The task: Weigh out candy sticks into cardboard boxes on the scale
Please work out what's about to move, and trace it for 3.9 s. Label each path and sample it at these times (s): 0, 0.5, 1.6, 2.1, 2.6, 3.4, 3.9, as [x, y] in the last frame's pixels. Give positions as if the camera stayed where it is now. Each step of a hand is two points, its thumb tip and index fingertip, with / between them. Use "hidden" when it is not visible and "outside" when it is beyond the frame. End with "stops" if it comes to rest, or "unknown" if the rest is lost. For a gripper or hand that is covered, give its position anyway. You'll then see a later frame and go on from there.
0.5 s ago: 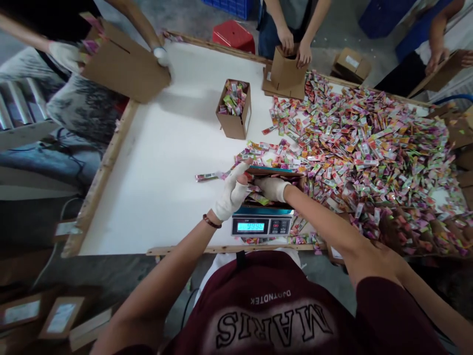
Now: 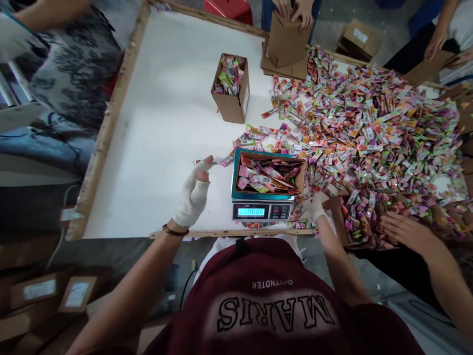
open cardboard box of candy sticks: [270, 175] [270, 175] [186, 151] [128, 138] [128, 132] [132, 139] [132, 139]
open cardboard box of candy sticks: [231, 88] [231, 88] [231, 88] [231, 88] [250, 91] [269, 179] [265, 176]

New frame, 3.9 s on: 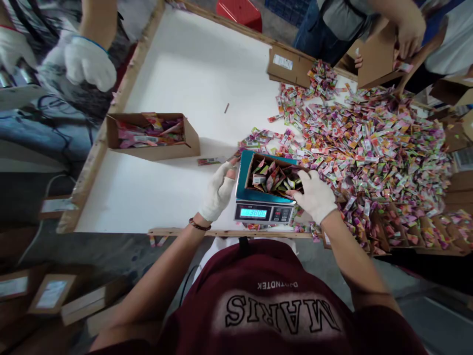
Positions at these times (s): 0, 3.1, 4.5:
open cardboard box of candy sticks: [275, 178] [285, 175] [268, 173]
open cardboard box of candy sticks: [347, 229] [347, 229] [345, 180]
left hand: [233, 173]/[237, 161] [257, 192]/[260, 184] [259, 192]/[264, 194]
right hand: [289, 191]/[299, 175] [324, 199]/[322, 200] [344, 204]/[344, 197]

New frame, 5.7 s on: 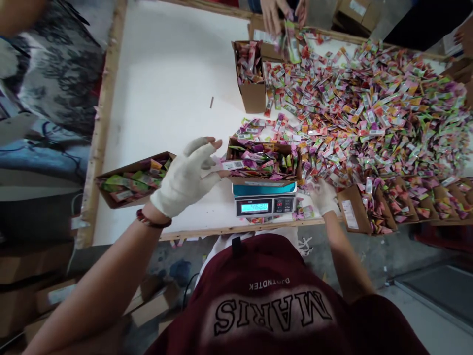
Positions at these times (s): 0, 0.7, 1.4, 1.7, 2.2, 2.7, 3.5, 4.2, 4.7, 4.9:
open cardboard box of candy sticks: [263, 163] [263, 163] [259, 171] [255, 173] [262, 171] stops
left hand: [224, 169]/[222, 144] [245, 134]/[250, 140] [233, 166]/[235, 154] [226, 184]/[231, 174] [210, 186]/[212, 174] [208, 191]/[210, 181] [226, 185]/[228, 173] [229, 182]/[232, 171] [231, 182]/[234, 173] [223, 188]/[227, 177]
right hand: [305, 180]/[308, 170] [279, 153]/[265, 147] [263, 186]/[262, 164] [275, 172]/[273, 177] [350, 145]/[353, 135] [296, 165]/[293, 167] [287, 164]/[289, 169] [395, 129]/[431, 99] [306, 169]/[305, 166] unknown

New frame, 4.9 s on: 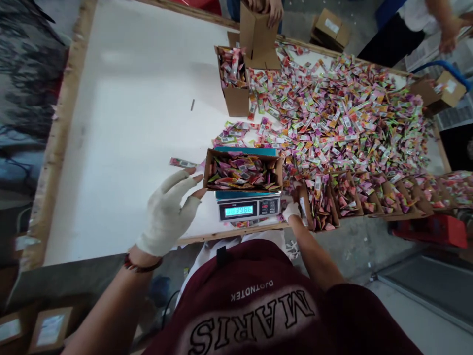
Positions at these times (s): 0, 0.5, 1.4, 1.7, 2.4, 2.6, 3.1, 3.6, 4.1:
open cardboard box of candy sticks: [243, 172] [243, 172] [243, 172] [245, 172] [105, 177] [102, 178] [85, 180] stops
open cardboard box of candy sticks: [318, 203] [318, 203] [317, 202] [316, 203] [254, 165] [249, 169] [242, 170] [241, 166] [250, 165]
pink candy stick packets: hidden [283, 174] [255, 183] [255, 183] hidden hidden hidden hidden hidden
left hand: [202, 190]/[206, 179] [211, 187]/[214, 178] [233, 173]/[240, 170] [244, 196]/[249, 184] [120, 196]/[123, 193] [125, 193]/[123, 191] [204, 178]/[194, 149] [230, 165]/[227, 143] [237, 156]/[242, 152]

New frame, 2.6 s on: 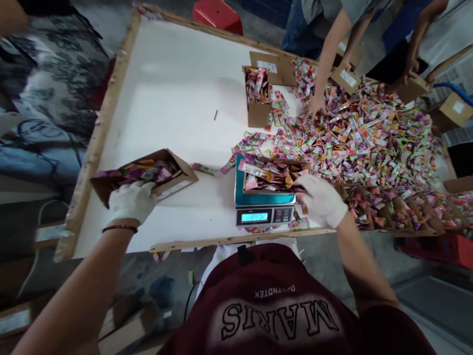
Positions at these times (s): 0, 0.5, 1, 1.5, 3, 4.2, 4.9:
open cardboard box of candy sticks: [355, 208] [355, 208] [355, 208] [355, 208] hidden [337, 207] [330, 201]
left hand: [160, 193]/[157, 191] [237, 184]/[229, 158] [263, 175]/[261, 154] [265, 165]/[270, 162] [234, 184]/[232, 176] [233, 183]/[232, 177] [276, 198]/[278, 191]
right hand: [299, 192]/[293, 186] [293, 183]/[280, 169] [293, 177]/[276, 172] [302, 168]/[287, 161] unknown

